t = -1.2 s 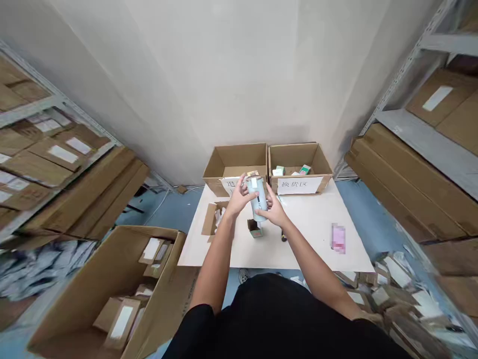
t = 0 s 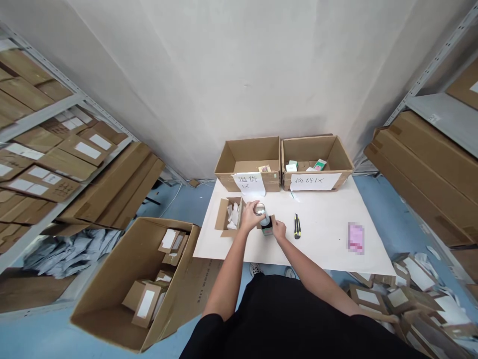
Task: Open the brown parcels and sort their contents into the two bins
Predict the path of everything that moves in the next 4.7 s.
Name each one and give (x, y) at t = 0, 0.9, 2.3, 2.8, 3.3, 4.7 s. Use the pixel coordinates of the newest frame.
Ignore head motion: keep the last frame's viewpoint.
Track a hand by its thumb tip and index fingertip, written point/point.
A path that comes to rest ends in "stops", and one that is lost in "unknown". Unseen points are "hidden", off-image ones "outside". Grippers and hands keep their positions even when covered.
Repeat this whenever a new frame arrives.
light blue bottle with silver cap: (262, 214) (265, 225) hidden hidden hidden hidden
green and white product box: (267, 226) (266, 227) (301, 161) (328, 161) (324, 163) (329, 158)
open brown parcel with white packing paper: (231, 216) (231, 216) (231, 216) (231, 216) (231, 216) (249, 214)
left hand: (263, 215)/(260, 202) (261, 220)/(255, 216) (293, 166)/(299, 154) (333, 159)/(334, 152) (315, 153)/(316, 147) (243, 231)/(244, 230)
right hand: (274, 219)/(274, 228) (273, 222)/(271, 229) (306, 167)/(302, 157) (338, 151)/(331, 152) (322, 157)/(320, 154) (257, 231)/(253, 229)

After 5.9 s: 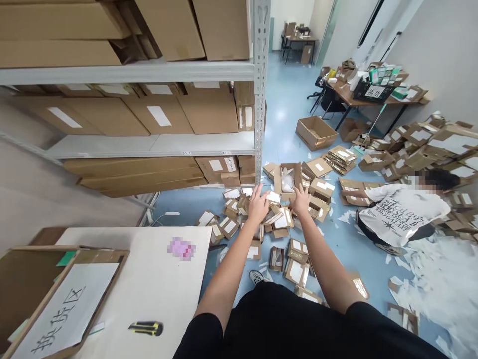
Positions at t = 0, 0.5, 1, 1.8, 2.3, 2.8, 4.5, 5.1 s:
left hand: (268, 199)/(272, 191) (235, 210)/(237, 199) (143, 312)/(135, 298) unknown
right hand: (289, 197)/(290, 189) (248, 202)/(244, 193) (154, 285)/(139, 278) unknown

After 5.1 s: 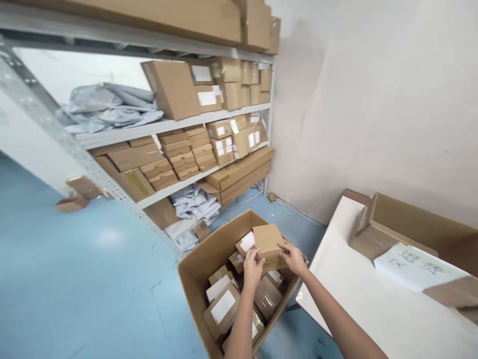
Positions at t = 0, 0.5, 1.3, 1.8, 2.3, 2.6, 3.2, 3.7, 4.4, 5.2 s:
taped brown parcel with white label: (270, 245) (395, 299) (467, 347) (453, 333) (449, 324) (469, 340) (469, 344) (472, 347) (458, 341) (470, 348)
black and yellow utility knife: outside outside outside outside outside outside outside outside (448, 319) outside
left hand: (262, 259)/(262, 249) (363, 305)/(365, 292) outside/(445, 353) (425, 319)/(432, 313) (426, 331)/(417, 296) (432, 337)/(423, 300) (436, 346)/(416, 299) (444, 356)/(419, 305) outside/(428, 312) (447, 356)/(432, 315)
right hand: (281, 253)/(276, 244) (391, 317)/(384, 297) outside/(448, 350) (443, 358)/(448, 341) (452, 350)/(449, 328) outside outside outside (460, 350)/(446, 320) outside

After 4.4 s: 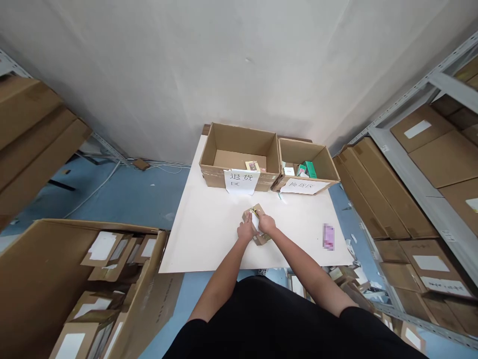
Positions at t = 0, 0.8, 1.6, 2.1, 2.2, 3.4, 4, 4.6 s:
black and yellow utility knife: (256, 212) (274, 242) (291, 238) (285, 230) (284, 229) (283, 232) (287, 240) hidden
left hand: (258, 234)/(251, 213) (257, 233)/(253, 214) (268, 233)/(264, 218) (269, 233)/(266, 218) (269, 233)/(265, 218) (270, 233)/(265, 220) (268, 226)/(263, 218) (257, 231)/(255, 229)
right hand: (260, 227)/(257, 213) (280, 253)/(273, 243) (288, 231)/(288, 235) (281, 226)/(281, 232) (281, 225)/(281, 231) (280, 231)/(281, 237) (284, 231)/(283, 238) unknown

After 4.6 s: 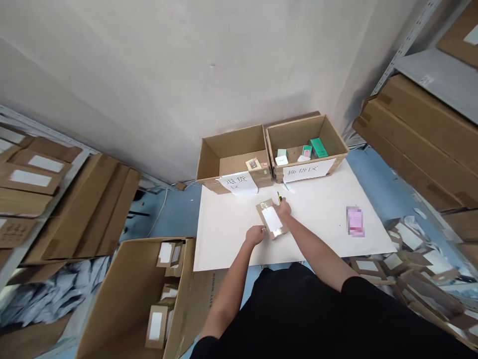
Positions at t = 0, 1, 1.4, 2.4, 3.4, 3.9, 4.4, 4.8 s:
taped brown parcel with white label: (272, 218) (276, 216) (276, 216) (280, 221) (270, 226) (250, 225) (251, 218) (248, 220)
black and yellow utility knife: hidden (302, 219) (303, 221) (300, 218) (277, 231) (265, 237) (262, 233) (257, 233)
left hand: (262, 229)/(263, 227) (285, 225)/(276, 213) (284, 225)/(275, 214) (274, 220)/(267, 215) (278, 241)/(265, 221) (245, 236)/(241, 229) (250, 230)/(247, 223) (248, 226)/(245, 209)

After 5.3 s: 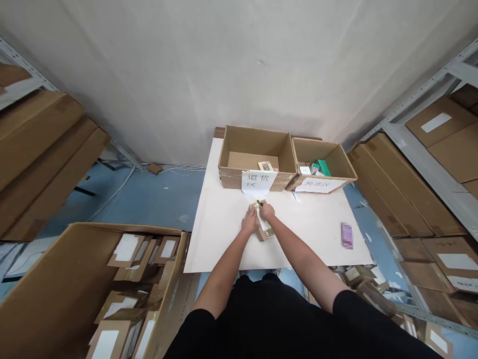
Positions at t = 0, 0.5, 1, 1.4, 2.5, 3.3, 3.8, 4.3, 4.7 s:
black and yellow utility knife: (261, 205) (261, 208) (276, 238) (286, 246) (294, 238) (282, 213) (289, 223) (296, 234) (293, 237)
left hand: (260, 226)/(257, 209) (259, 226)/(257, 210) (259, 225)/(256, 209) (260, 230)/(266, 213) (277, 231)/(272, 217) (261, 231)/(259, 223) (266, 231)/(269, 215) (272, 229)/(273, 217) (272, 229)/(273, 217)
right hand: (259, 208)/(261, 208) (260, 216)/(262, 214) (274, 244)/(275, 243) (278, 244)/(281, 246) (286, 229)/(288, 238) (274, 209)/(278, 210) unknown

